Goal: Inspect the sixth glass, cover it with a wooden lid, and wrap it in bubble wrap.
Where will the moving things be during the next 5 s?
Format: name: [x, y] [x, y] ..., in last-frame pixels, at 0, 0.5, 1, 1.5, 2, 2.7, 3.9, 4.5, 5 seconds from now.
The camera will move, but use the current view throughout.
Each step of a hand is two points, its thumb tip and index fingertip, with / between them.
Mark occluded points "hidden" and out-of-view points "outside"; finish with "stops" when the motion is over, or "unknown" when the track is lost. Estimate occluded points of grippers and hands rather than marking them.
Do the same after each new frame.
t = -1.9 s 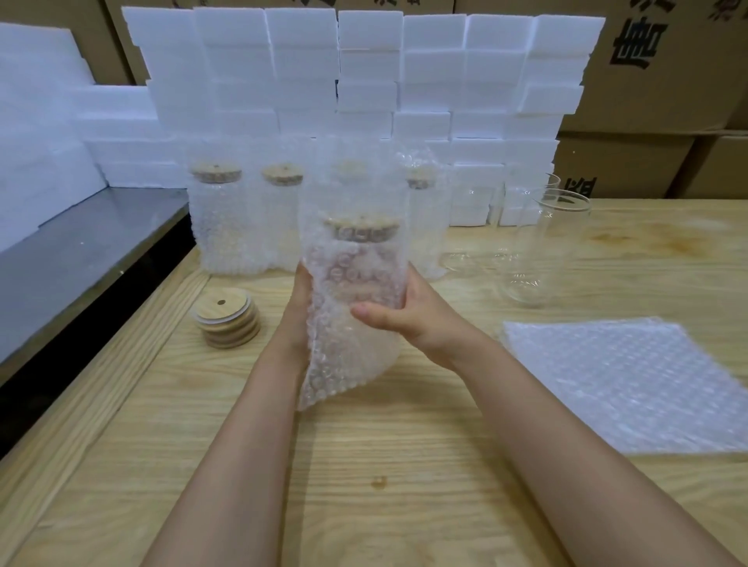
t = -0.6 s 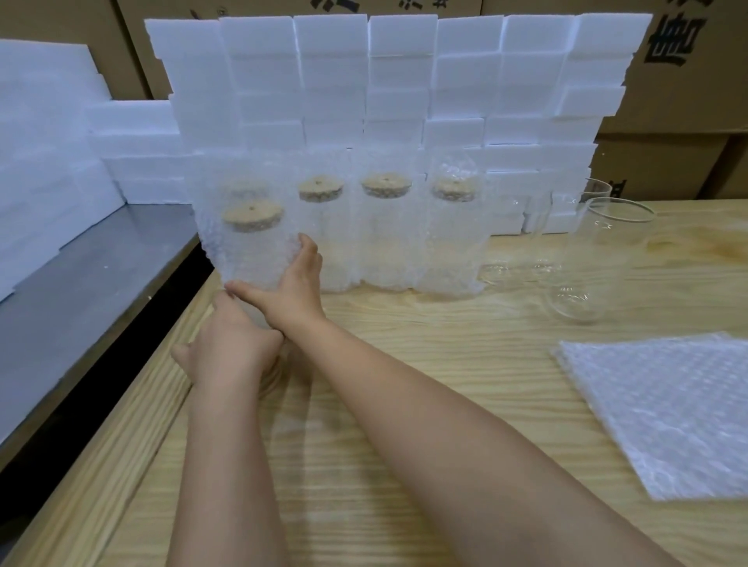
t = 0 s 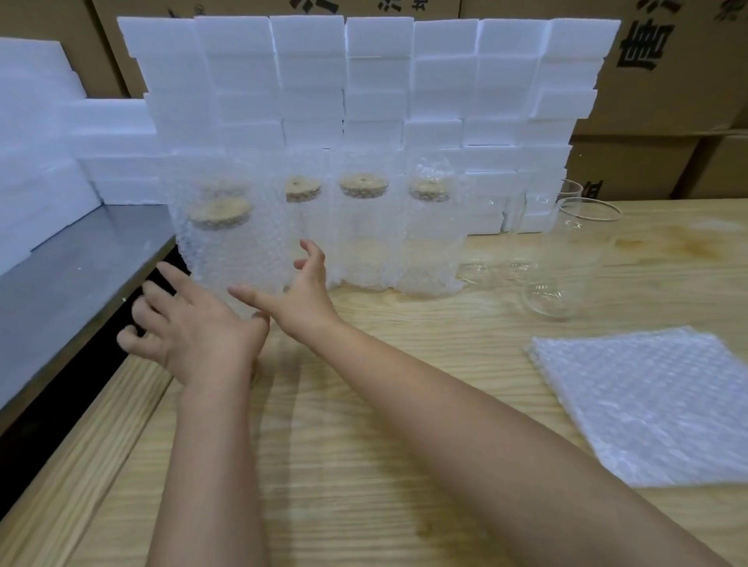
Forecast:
clear drinking glass: [569, 258] [569, 258] [563, 261] [418, 299] [407, 282] [396, 300] [403, 307] [389, 299] [399, 303]
left hand: [243, 306]/[162, 272] [365, 321]/[374, 302] [370, 318]/[373, 299] [385, 305]/[381, 284] [438, 325]/[385, 251] [421, 335]/[372, 268] [401, 331]/[372, 268] [401, 324]/[359, 265] [412, 327]/[374, 267]
right hand: [230, 286]/[299, 237] [521, 232]/[628, 204] [526, 252]/[598, 242] [377, 306]/[448, 257] [375, 325]/[433, 263] [393, 348]/[419, 271] [398, 267]/[417, 268] [387, 340]/[395, 258] [419, 272]/[413, 266]

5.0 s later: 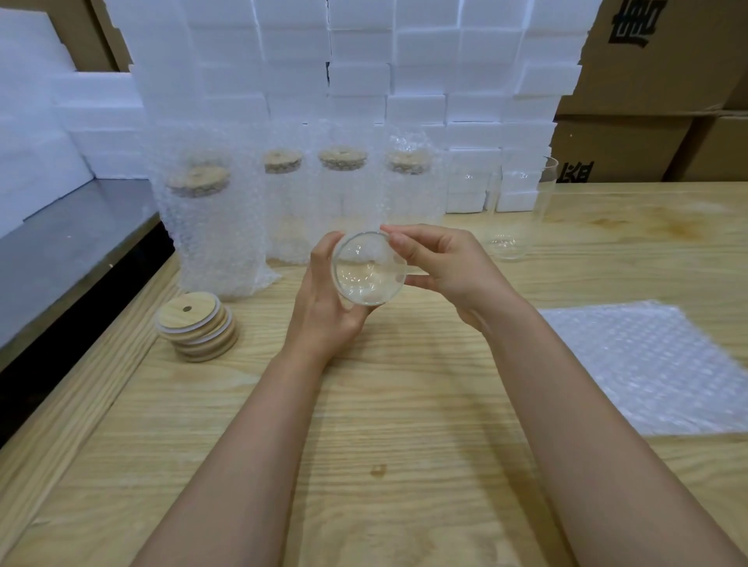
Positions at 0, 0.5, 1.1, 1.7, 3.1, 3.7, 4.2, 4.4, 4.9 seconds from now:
clear drinking glass: [368, 269] [371, 270] [360, 255] [374, 238] [361, 278] [359, 276] [339, 270] [337, 269] [350, 274]
left hand: [384, 294]/[346, 234] [374, 297]/[343, 234] [390, 288]/[333, 226] [323, 229]/[326, 213] [324, 243]/[367, 258] [339, 242]/[337, 251] [305, 237]/[360, 247] [305, 234]/[359, 244] [315, 236]/[365, 246]
right hand: [386, 238]/[380, 232] [333, 283]/[381, 232] [363, 330]/[389, 217] [377, 274]/[404, 223] [361, 253]/[368, 237] [333, 281]/[363, 234] [353, 294]/[355, 229] [360, 264]/[353, 230] [325, 276]/[358, 232]

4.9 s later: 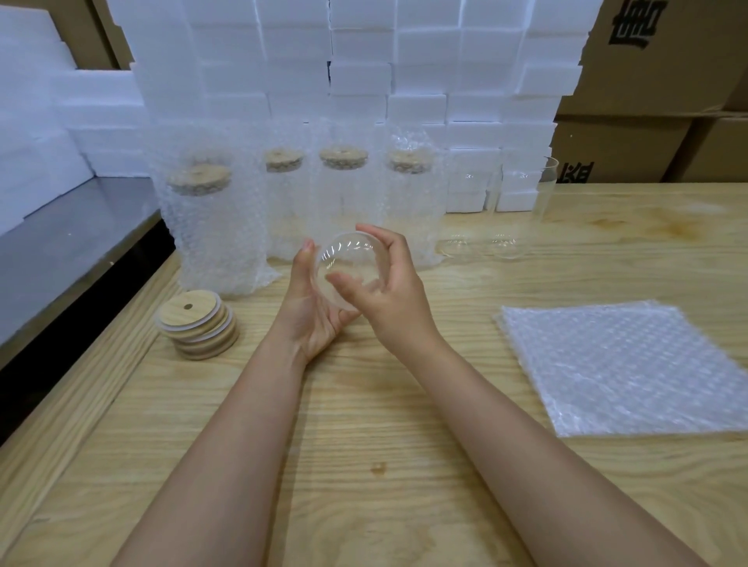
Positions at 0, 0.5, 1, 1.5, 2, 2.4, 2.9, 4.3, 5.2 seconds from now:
clear drinking glass: [351, 272] [353, 271] [342, 272] [358, 258] [358, 253] [353, 254] [369, 243] [374, 235] [357, 240]
left hand: [316, 235]/[366, 245] [321, 236]/[375, 245] [312, 235]/[364, 250] [358, 242]/[334, 229] [312, 236]/[384, 252] [335, 241]/[381, 248] [329, 237]/[341, 222] [325, 243]/[338, 229] [331, 234]/[351, 235]
right hand: [326, 275]/[359, 231] [371, 235]/[366, 231] [383, 241]/[363, 233] [321, 299]/[390, 267] [387, 271]/[393, 288] [386, 269]/[394, 285] [353, 275]/[402, 264] [381, 265]/[406, 257] [330, 284]/[393, 260]

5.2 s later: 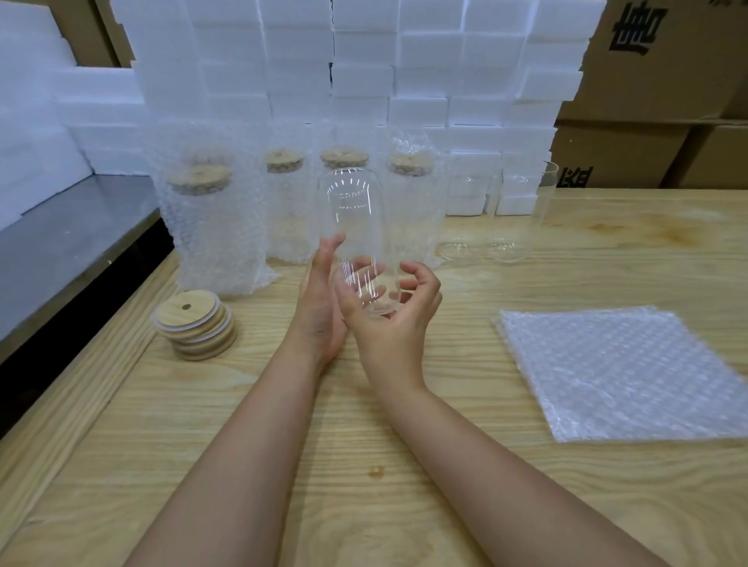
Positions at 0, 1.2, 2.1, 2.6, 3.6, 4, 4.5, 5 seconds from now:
clear drinking glass: [358, 242] [359, 247] [367, 251] [362, 248] [373, 251] [376, 256] [381, 255] [384, 251]
left hand: [331, 236]/[351, 237] [342, 230]/[344, 222] [349, 241]/[378, 244] [356, 242]/[370, 237] [360, 248]/[364, 239] [358, 248]/[353, 231] [378, 255]/[384, 252] [393, 275]/[365, 227]
right hand: [330, 287]/[394, 263] [337, 277]/[396, 255] [411, 281]/[396, 281] [335, 282]/[395, 260] [400, 265]/[408, 258] [367, 272]/[405, 246] [401, 267]/[404, 251] [388, 263]/[405, 230]

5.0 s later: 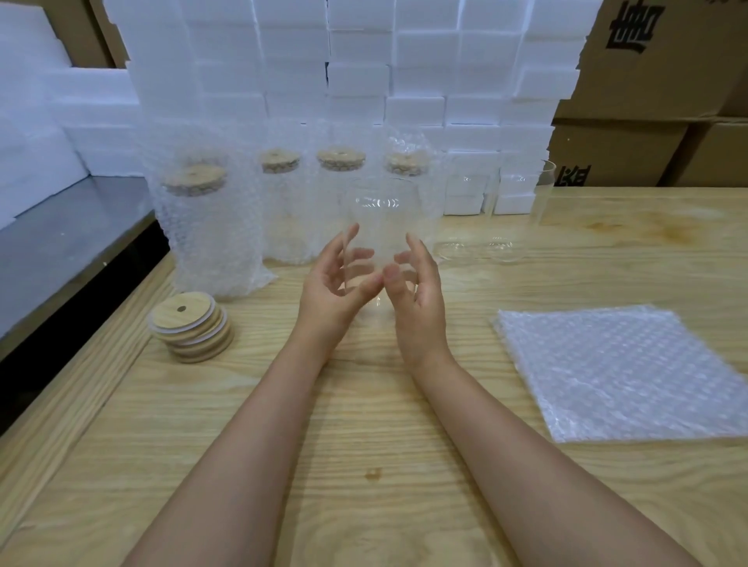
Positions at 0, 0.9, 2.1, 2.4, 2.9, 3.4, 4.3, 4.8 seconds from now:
clear drinking glass: [380, 251] [392, 266] [372, 273] [366, 263] [392, 259] [371, 273] [398, 276] [399, 277]
round wooden lid: [181, 310] [181, 310] [181, 310] [181, 310] [181, 310] [181, 310] [181, 310] [241, 260]
left hand: [390, 275]/[361, 227] [384, 301]/[356, 234] [372, 291]/[346, 238] [393, 303]/[352, 241] [380, 304]/[355, 229] [382, 291]/[347, 239] [241, 285]/[234, 258] [239, 314]/[231, 292]
right hand: [384, 263]/[402, 229] [344, 297]/[394, 242] [334, 311]/[389, 233] [334, 307]/[394, 232] [343, 298]/[401, 240] [333, 311]/[394, 237] [366, 273]/[413, 237] [367, 270]/[413, 237]

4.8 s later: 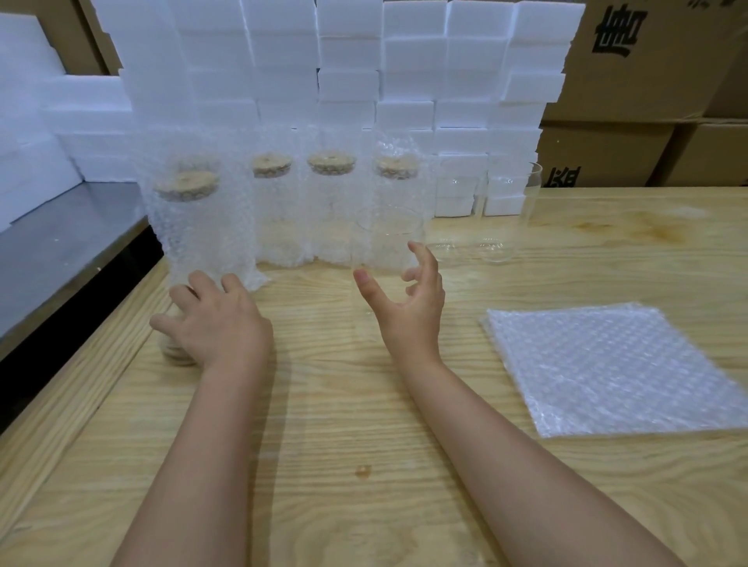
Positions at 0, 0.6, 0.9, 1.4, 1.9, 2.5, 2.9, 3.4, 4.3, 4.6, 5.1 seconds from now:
clear drinking glass: [388, 278] [387, 277] [387, 276] [387, 276] [388, 277] [368, 258] [360, 250] [361, 248] stops
round wooden lid: [234, 261] [323, 184] [380, 201] [387, 213] [391, 219] [366, 204] [359, 193] stops
bubble wrap bag: [602, 368] [602, 368] [602, 368] [602, 368] [602, 368] [602, 368] [602, 368] [586, 361] [421, 378] [417, 369] [403, 362]
left hand: [233, 317]/[224, 296] [323, 169]/[308, 133] [380, 181]/[377, 164] [381, 204]/[398, 195] [385, 193]/[411, 196] [384, 287]/[334, 245] [361, 274]/[318, 236] [360, 267]/[318, 247] [366, 286]/[377, 297] [385, 294]/[375, 296] [373, 282]/[373, 280]
right hand: [356, 272]/[402, 239] [353, 272]/[399, 239] [351, 270]/[400, 240] [354, 271]/[399, 240] [354, 272]/[400, 239] [340, 300]/[401, 240] [426, 267]/[435, 259] [567, 332]/[587, 328] [378, 331]/[363, 334] [399, 286]/[402, 276] [397, 293]/[399, 290]

